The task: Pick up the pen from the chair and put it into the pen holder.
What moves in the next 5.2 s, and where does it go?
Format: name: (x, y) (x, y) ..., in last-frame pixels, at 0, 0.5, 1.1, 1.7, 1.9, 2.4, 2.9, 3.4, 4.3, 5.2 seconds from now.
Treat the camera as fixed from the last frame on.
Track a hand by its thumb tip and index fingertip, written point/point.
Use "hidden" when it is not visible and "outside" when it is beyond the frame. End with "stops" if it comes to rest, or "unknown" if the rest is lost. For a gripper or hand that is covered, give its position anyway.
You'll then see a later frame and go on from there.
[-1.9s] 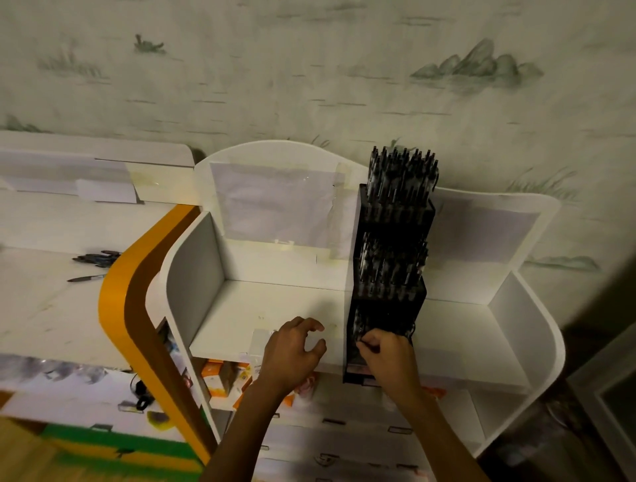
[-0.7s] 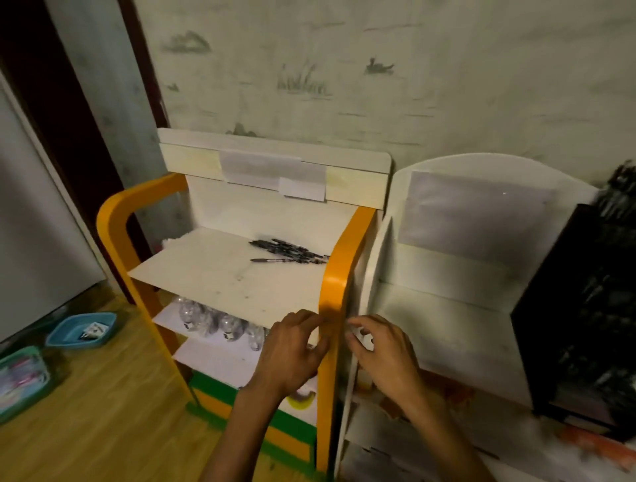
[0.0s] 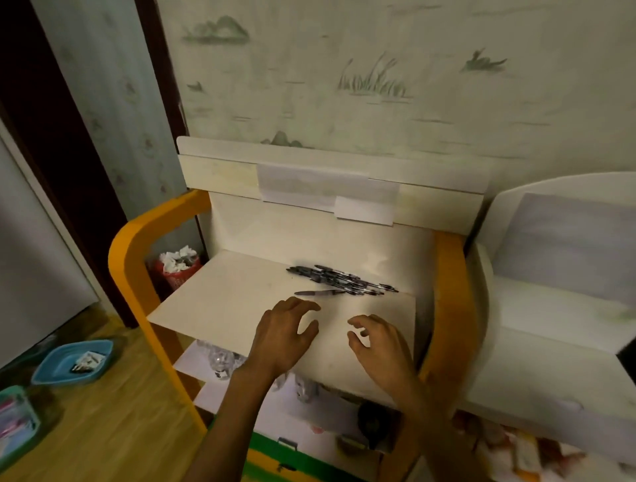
bunch of black pens: (338, 284) (338, 284) (333, 287) (344, 298) (352, 295) (345, 304) (322, 295) (303, 270) (310, 281) (313, 288)
left hand: (315, 320)/(319, 307) (307, 295)/(312, 287) (317, 293)/(328, 286) (338, 294)/(337, 290) (346, 292)/(346, 277) (321, 296)/(332, 288) (320, 293)/(314, 298) (312, 272)/(307, 280) (302, 284)/(309, 273) (303, 283)/(308, 278)
right hand: (349, 331)/(347, 318) (346, 297)/(347, 287) (362, 298)/(364, 292) (367, 289)/(368, 284) (367, 288)/(368, 284) (369, 294)/(369, 288) (360, 285)/(361, 280) stops

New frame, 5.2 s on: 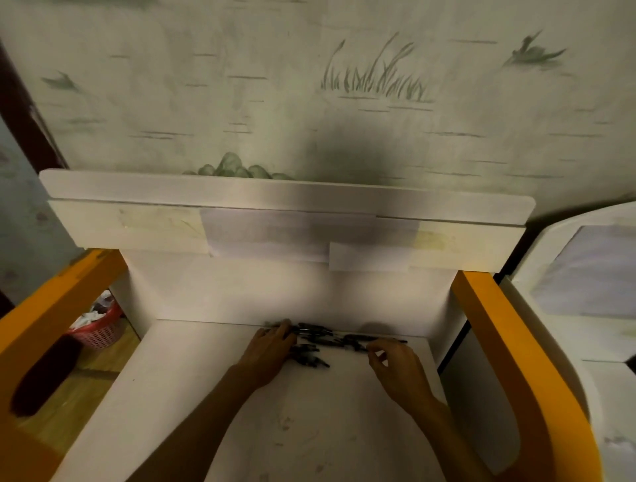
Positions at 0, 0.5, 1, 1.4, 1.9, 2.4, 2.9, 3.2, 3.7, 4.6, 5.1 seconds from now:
bunch of black pens: (302, 355) (299, 351) (283, 353) (302, 345) (395, 351) outside outside outside outside outside outside
black click pen: hidden hidden hidden hidden (431, 344) outside outside outside outside outside outside
left hand: (289, 353)/(293, 341) (290, 358)/(286, 343) (301, 352)/(295, 350) (318, 350)/(312, 348) (428, 364)/(415, 381) outside outside outside outside outside outside
right hand: (369, 353)/(366, 346) (362, 342)/(357, 338) (357, 338)/(352, 334) (360, 343)/(353, 336) (467, 358)/(458, 342) outside outside outside outside outside outside

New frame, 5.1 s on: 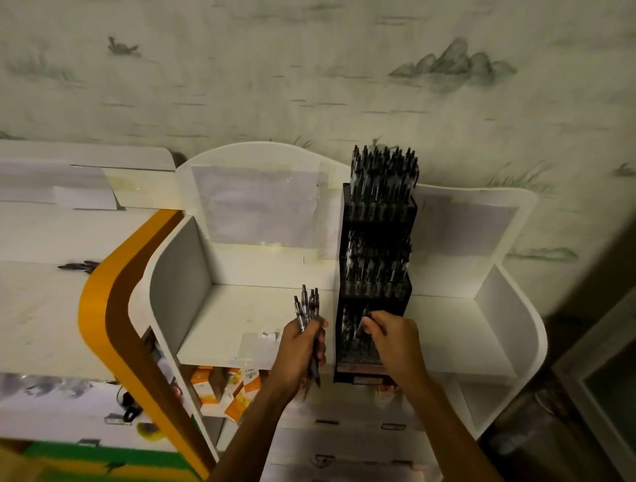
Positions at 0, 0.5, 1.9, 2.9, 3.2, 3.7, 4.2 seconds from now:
bunch of black pens: (308, 310) (316, 308) (307, 299) (321, 301) (335, 302) (346, 311) (320, 303)
black click pen: (362, 323) (357, 335) hidden hidden hidden hidden hidden
black click pen: hidden hidden (373, 313) (367, 342) hidden hidden hidden
black click pen: hidden hidden hidden hidden hidden (359, 307) (383, 322)
left hand: (319, 320)/(328, 329) (322, 321)/(324, 328) (316, 305)/(316, 313) (327, 307)/(331, 316) (341, 305)/(346, 310) (353, 314)/(359, 320) (324, 307)/(328, 314)
right hand: (364, 318)/(365, 328) (356, 330)/(359, 344) (376, 299)/(375, 302) (367, 331)/(369, 339) (371, 309)/(367, 306) (370, 304)/(365, 306) (396, 298)/(395, 303)

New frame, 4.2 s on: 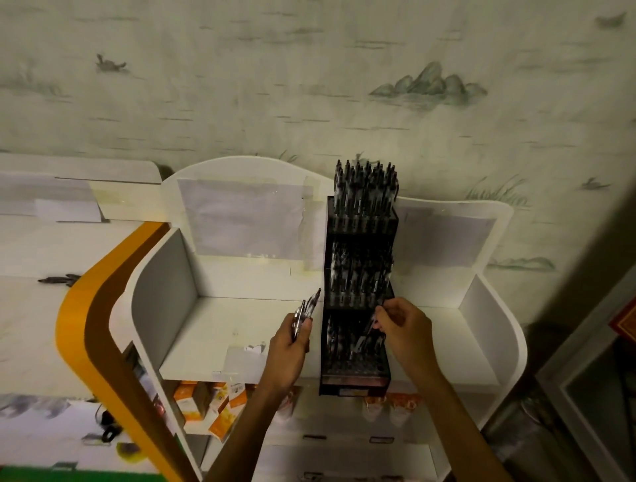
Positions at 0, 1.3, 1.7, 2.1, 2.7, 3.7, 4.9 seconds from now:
bunch of black pens: (304, 314) (315, 314) (328, 319) (316, 311) hidden hidden hidden
black click pen: (312, 303) (326, 303) (350, 307) (364, 316) (380, 333) (383, 337) hidden
black click pen: hidden hidden hidden hidden (310, 309) (329, 312) (387, 331)
left hand: (308, 318)/(312, 325) (319, 317)/(326, 321) (343, 316)/(348, 314) (320, 315)/(327, 324) (312, 316)/(313, 325) (330, 320)/(333, 327) (321, 326)/(327, 317)
right hand: (378, 308)/(378, 313) (367, 329)/(368, 327) (358, 301)/(354, 300) (384, 300)/(379, 301) (378, 323)/(379, 327) (381, 327)/(379, 325) (389, 320)/(389, 317)

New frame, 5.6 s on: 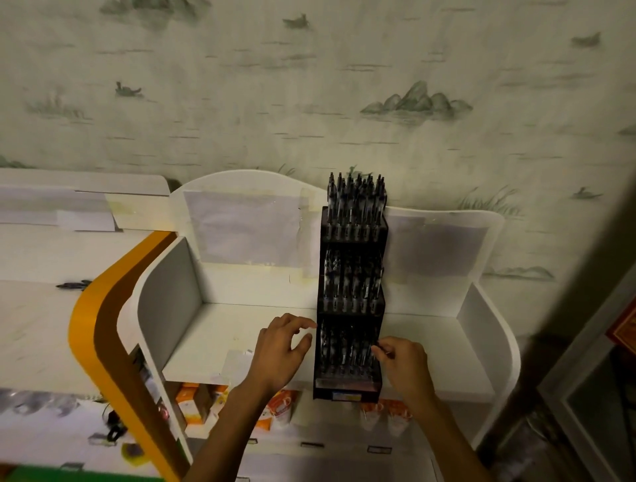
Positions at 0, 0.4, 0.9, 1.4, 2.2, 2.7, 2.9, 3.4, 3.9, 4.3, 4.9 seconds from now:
bunch of black pens: (75, 285) (75, 285) (75, 285) (75, 285) (75, 285) (75, 285) (75, 285) (73, 284) (80, 290) (59, 266) (100, 274)
left hand: (308, 334)/(316, 326) (295, 335)/(300, 325) (162, 337)/(170, 318) outside outside/(1, 282) (55, 297)/(62, 271) (70, 301)/(77, 277) (76, 304)/(94, 277) (93, 302)/(98, 295) (82, 275)/(74, 273) (114, 281)/(121, 277)
right hand: (374, 348)/(377, 359) (363, 337)/(364, 331) (225, 329)/(227, 314) (9, 337)/(13, 323) (39, 301)/(44, 293) (91, 297)/(99, 289) (110, 296)/(121, 288) (120, 295)/(126, 287) (125, 293)/(131, 284) (124, 292)/(129, 284) (122, 290)/(124, 282)

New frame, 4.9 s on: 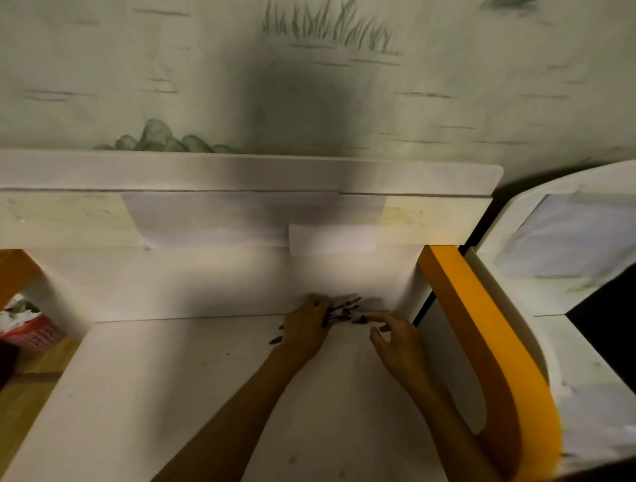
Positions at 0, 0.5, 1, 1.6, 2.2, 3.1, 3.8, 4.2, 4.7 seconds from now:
bunch of black pens: (336, 311) (326, 330) (248, 325) (260, 318) (422, 329) outside outside outside outside
black click pen: hidden hidden hidden hidden (441, 317) outside outside outside outside
left hand: (337, 314)/(330, 303) (314, 343)/(309, 325) (265, 315)/(257, 312) (273, 324)/(268, 320) (440, 347)/(434, 350) outside outside outside outside
right hand: (371, 330)/(365, 316) (369, 334)/(366, 322) (335, 329)/(333, 316) (336, 326)/(335, 311) (518, 362)/(509, 338) outside outside outside outside

